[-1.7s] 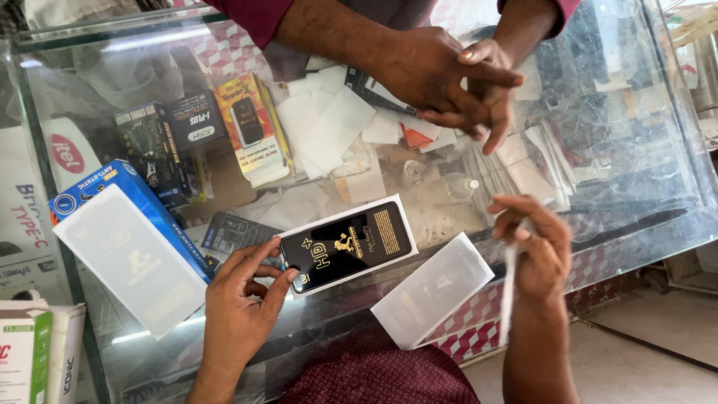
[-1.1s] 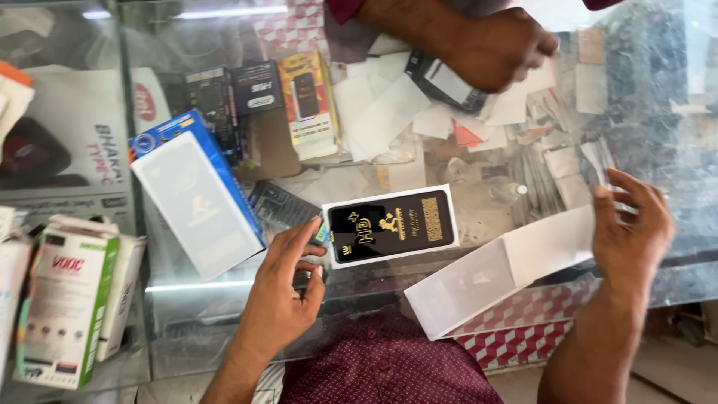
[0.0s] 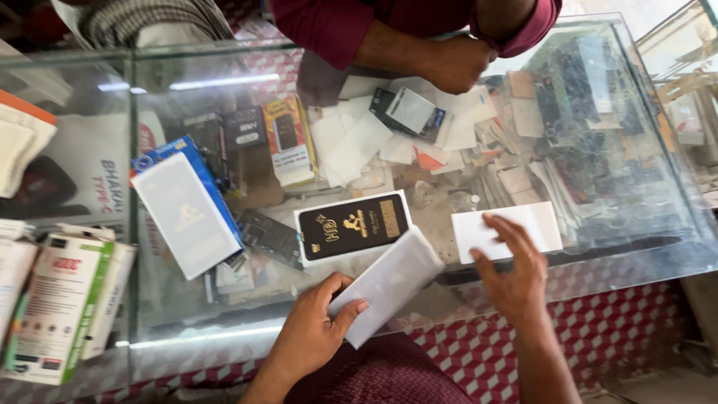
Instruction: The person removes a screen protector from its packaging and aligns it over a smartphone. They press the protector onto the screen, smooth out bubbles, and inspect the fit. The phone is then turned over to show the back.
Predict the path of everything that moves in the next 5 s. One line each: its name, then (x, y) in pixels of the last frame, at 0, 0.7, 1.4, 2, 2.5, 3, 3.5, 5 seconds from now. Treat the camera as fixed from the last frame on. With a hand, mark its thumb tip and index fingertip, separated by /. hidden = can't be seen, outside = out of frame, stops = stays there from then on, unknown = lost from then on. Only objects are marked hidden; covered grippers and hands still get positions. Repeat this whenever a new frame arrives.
translucent plastic sleeve: (386, 286) (401, 266) (466, 247) stops
white protector sleeve: (186, 215) (186, 215) (166, 222) (323, 220) (369, 253) (213, 261) (188, 224) (152, 227)
HD+ glass screen protector: (187, 214) (187, 214) (165, 219) (317, 211) (366, 230) (398, 151) (398, 156) (434, 169)
left hand: (368, 302)/(354, 289) (342, 326)/(349, 271) (158, 222)/(110, 206) (319, 251)/(315, 228) (364, 284)/(356, 254) (229, 281)/(215, 259) (202, 245)/(156, 216) (131, 241)/(99, 215)
right hand: (468, 245)/(482, 211) (435, 259)/(466, 227) (527, 215)/(546, 199) (347, 274)/(358, 263) (391, 175)/(389, 176) (448, 95)/(442, 100) (442, 100)/(438, 109) (463, 113)/(459, 121)

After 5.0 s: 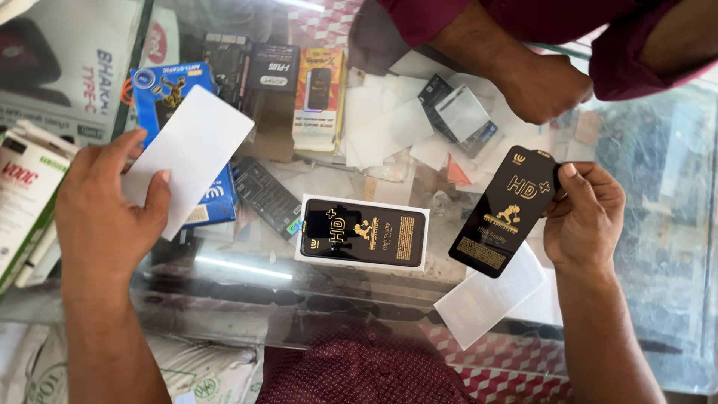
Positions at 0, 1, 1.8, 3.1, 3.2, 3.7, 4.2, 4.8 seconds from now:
HD+ glass screen protector: (363, 233) (379, 227) (376, 228) (373, 234) (373, 234) (386, 237) (526, 267) (523, 271)
HD+ glass screen protector: (505, 211) (480, 225) (475, 228) (541, 280) (529, 284) (516, 277) stops
left hand: (165, 172)/(139, 131) (327, 244)/(301, 217) (319, 235)/(305, 228) (320, 229)/(308, 214) (319, 230)/(310, 212) (324, 235)/(319, 220) (328, 235)/(314, 236) (327, 230)/(312, 232)
right hand: (571, 169)/(562, 176) (516, 146)/(504, 154) (507, 149)/(495, 157) (508, 216)/(496, 213) (502, 229)/(492, 219) (414, 260)/(428, 203) (561, 278)/(559, 263) (482, 276)/(522, 253)

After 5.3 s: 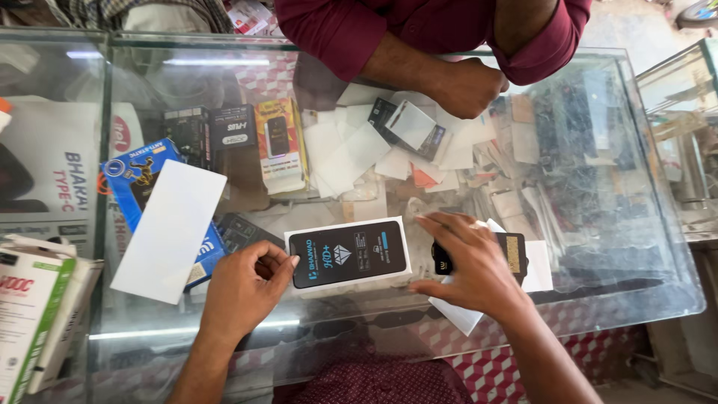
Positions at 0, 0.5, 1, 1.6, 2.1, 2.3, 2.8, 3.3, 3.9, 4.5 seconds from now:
HD+ glass screen protector: (485, 254) (485, 254) (485, 254) (474, 254) (504, 262) (528, 252) (393, 355) (292, 262) (281, 258) (402, 223)
clear film with blue print: (347, 254) (346, 262) (367, 298) (306, 386) (270, 324) (262, 324) stops
left hand: (297, 262)/(285, 267) (303, 268)/(290, 273) (380, 354)/(366, 352) (224, 373)/(216, 375) (243, 308)/(226, 285) (304, 307)/(298, 234) (319, 313)/(294, 229) (313, 304)/(287, 236) (312, 302)/(288, 238) (320, 302)/(296, 236)
right hand: (414, 289)/(425, 222) (399, 290)/(396, 223) (403, 286)/(397, 223) (462, 291)/(467, 221) (508, 273)/(532, 241) (545, 263)/(558, 233) (434, 387)/(431, 361) (339, 302)/(338, 271) (329, 300)/(328, 271) (425, 260)/(425, 234)

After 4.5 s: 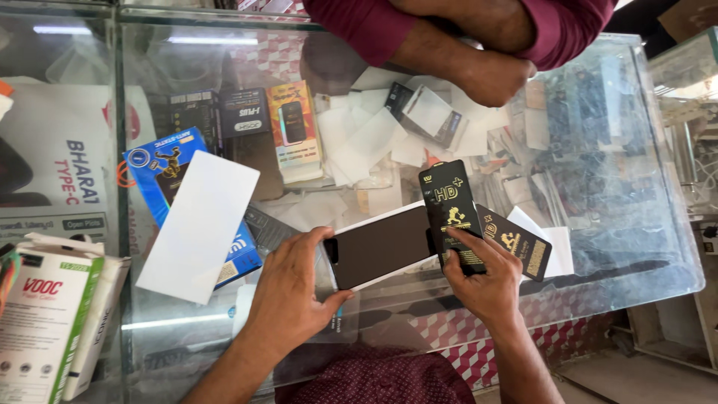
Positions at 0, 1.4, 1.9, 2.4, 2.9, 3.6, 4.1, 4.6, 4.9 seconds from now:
HD+ glass screen protector: (453, 218) (392, 338) (399, 283) (386, 234) (391, 209) (401, 197) (389, 249) (384, 251) (384, 251)
black HD+ backing film: hidden hidden hidden hidden hidden (364, 166) (347, 162) stops
left hand: (350, 297)/(325, 229) (322, 363)/(324, 346) (330, 298)/(337, 289) (315, 247)/(325, 238) (330, 216)/(331, 207) (297, 175)/(297, 163) (340, 251)/(319, 215) (338, 272)/(327, 251) (341, 272)/(327, 252)
right hand: (454, 251)/(453, 225) (441, 362)/(410, 289) (453, 310)/(426, 233) (439, 260)/(408, 187) (446, 232)/(417, 162) (456, 223)/(434, 151) (444, 270)/(423, 210) (438, 273)/(415, 212) (438, 275)/(414, 214)

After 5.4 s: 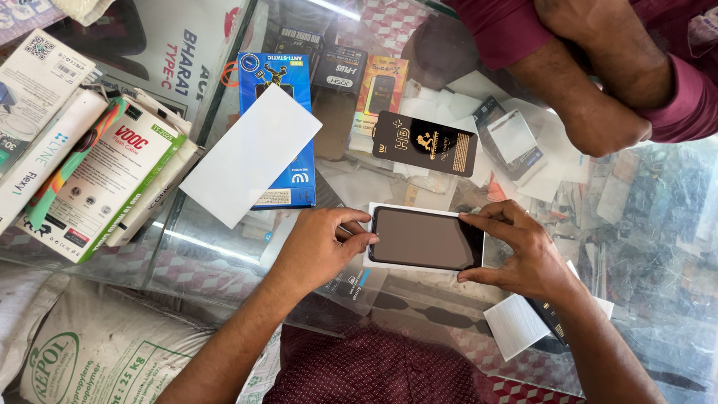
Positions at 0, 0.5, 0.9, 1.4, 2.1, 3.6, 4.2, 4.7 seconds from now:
left hand: (376, 240)/(369, 219) (375, 243)/(370, 220) (374, 251)/(369, 220) (375, 255)/(369, 222) stops

